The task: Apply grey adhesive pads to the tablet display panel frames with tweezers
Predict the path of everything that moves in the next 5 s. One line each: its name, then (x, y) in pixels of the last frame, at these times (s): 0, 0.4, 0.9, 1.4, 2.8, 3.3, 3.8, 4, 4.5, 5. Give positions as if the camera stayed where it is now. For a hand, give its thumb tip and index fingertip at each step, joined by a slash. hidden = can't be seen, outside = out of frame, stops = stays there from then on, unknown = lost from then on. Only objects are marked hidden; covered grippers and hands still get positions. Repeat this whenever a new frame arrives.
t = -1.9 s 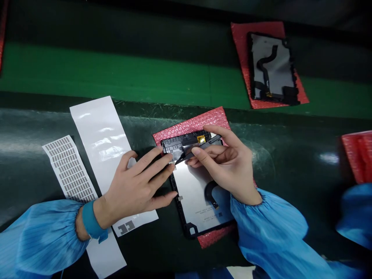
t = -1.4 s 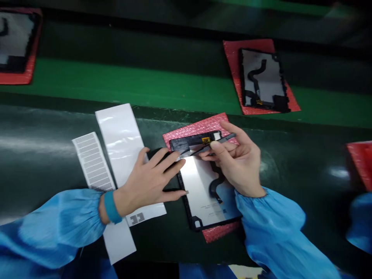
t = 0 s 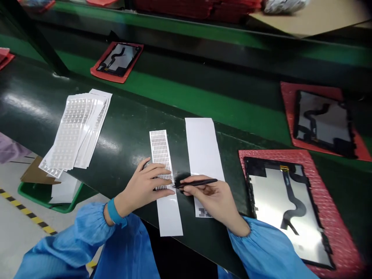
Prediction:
black tweezers: (196, 183) (193, 185) (193, 184) (195, 185) hidden outside (310, 169) (310, 172) (306, 173) (301, 171)
tablet display panel: (119, 60) (119, 60) (119, 60) (119, 60) hidden hidden (132, 93) stops
red bubble-wrap sleeve: (117, 62) (117, 62) (117, 62) (117, 62) hidden hidden (137, 101) stops
narrow strip of grey adhesive pads: (166, 182) (165, 182) (165, 186) (164, 182) (169, 169) stops

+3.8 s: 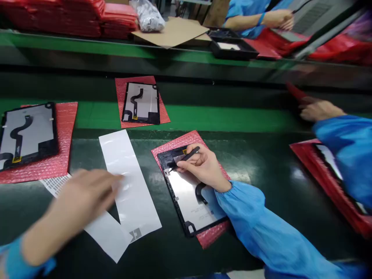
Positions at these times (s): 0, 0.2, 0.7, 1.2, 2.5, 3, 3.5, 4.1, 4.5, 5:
black tweezers: (185, 158) (187, 160) (186, 161) (185, 161) hidden hidden (158, 235) (165, 230) (163, 230) (164, 227)
tablet display panel: (192, 191) (192, 191) (192, 191) (192, 191) (181, 91) (169, 100) (156, 109) stops
red bubble-wrap sleeve: (195, 188) (195, 188) (195, 188) (195, 188) (176, 93) (164, 100) (148, 110) stops
tablet display panel: (141, 103) (141, 103) (141, 103) (141, 103) hidden (211, 176) (195, 182) stops
red bubble-wrap sleeve: (141, 102) (141, 102) (141, 102) (141, 102) hidden (175, 158) (193, 181) stops
left hand: (117, 186)/(125, 179) (175, 198)/(175, 187) (173, 193)/(175, 183) (176, 198)/(170, 177) unknown
right hand: (178, 164)/(188, 156) (178, 166)/(189, 158) (177, 167)/(189, 159) (175, 168)/(187, 159) (166, 85)/(164, 96) (211, 138)/(215, 115) (171, 219)/(165, 228) (156, 235)/(157, 228) stops

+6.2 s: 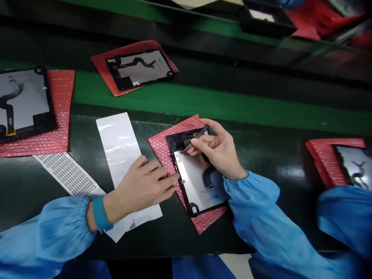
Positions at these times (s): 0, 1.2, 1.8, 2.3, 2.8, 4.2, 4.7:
black tweezers: (194, 139) (197, 137) (197, 138) (203, 137) (204, 141) hidden (162, 190)
tablet display panel: (22, 103) (22, 103) (22, 103) (22, 103) (22, 103) (16, 111) (26, 121)
red bubble-wrap sleeve: (32, 113) (32, 113) (32, 113) (32, 113) (32, 113) (40, 116) (38, 119)
left hand: (174, 187)/(172, 178) (181, 176)/(179, 164) (185, 175)/(182, 153) (185, 175)/(180, 154) (179, 177)/(177, 162) (66, 139)/(58, 118) (84, 204)/(77, 186)
right hand: (190, 141)/(198, 123) (191, 140)/(202, 123) (191, 139)/(203, 123) (198, 137)/(215, 127) (194, 145)/(209, 138) unknown

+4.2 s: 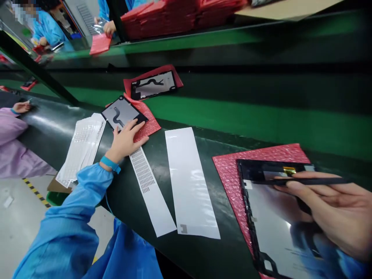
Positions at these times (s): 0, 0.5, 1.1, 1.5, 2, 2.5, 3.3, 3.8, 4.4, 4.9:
black tweezers: hidden (231, 208) (160, 181) (159, 181) (158, 181) (165, 178) (305, 186) (303, 185) (301, 184) outside
narrow strip of grey adhesive pads: (151, 188) (148, 183) (150, 186) (149, 187) (149, 187) (149, 190) (148, 174) stops
left hand: (149, 138)/(147, 123) (151, 187)/(149, 172) (149, 192)/(148, 190) (149, 192)/(149, 191) (149, 192)/(150, 192) (150, 198)/(150, 192) (259, 213)/(259, 200) (260, 214)/(261, 199) (262, 214)/(256, 187) (259, 216)/(257, 187)

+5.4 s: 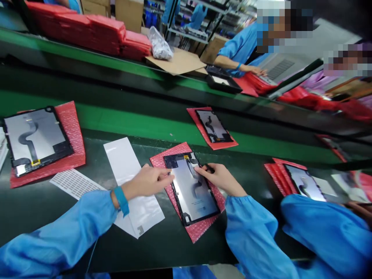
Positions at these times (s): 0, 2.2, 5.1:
black tweezers: (207, 167) (217, 183) (186, 166)
tablet display panel: (191, 188) (76, 95) (76, 95)
red bubble-wrap sleeve: (188, 191) (75, 99) (75, 99)
tablet display panel: (37, 140) (190, 188) (186, 189)
red bubble-wrap sleeve: (46, 145) (183, 187) (178, 188)
left hand: (173, 179)/(172, 173) (140, 226)/(139, 206) unknown
right hand: (193, 167)/(204, 175) (202, 180)/(210, 188) (185, 166)/(189, 157)

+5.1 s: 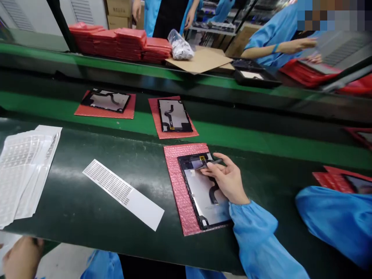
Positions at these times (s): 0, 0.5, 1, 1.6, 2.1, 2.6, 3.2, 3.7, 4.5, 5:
black tweezers: (208, 164) (205, 162) (205, 161) (206, 160) (206, 161) (206, 160) (210, 158) (219, 162) (151, 196) (145, 196)
narrow strip of grey adhesive pads: (123, 194) (123, 194) (123, 194) (123, 194) (123, 194) (123, 194) (123, 194) (123, 194) (123, 194) (134, 202)
right hand: (207, 163)/(212, 155) (204, 160)/(208, 152) (204, 159)/(208, 153) (202, 159)/(208, 153) (203, 159)/(209, 153) (203, 159)/(209, 154) (208, 157)/(217, 154) (210, 161)/(214, 162) (145, 204)/(147, 199) (142, 200)/(144, 194)

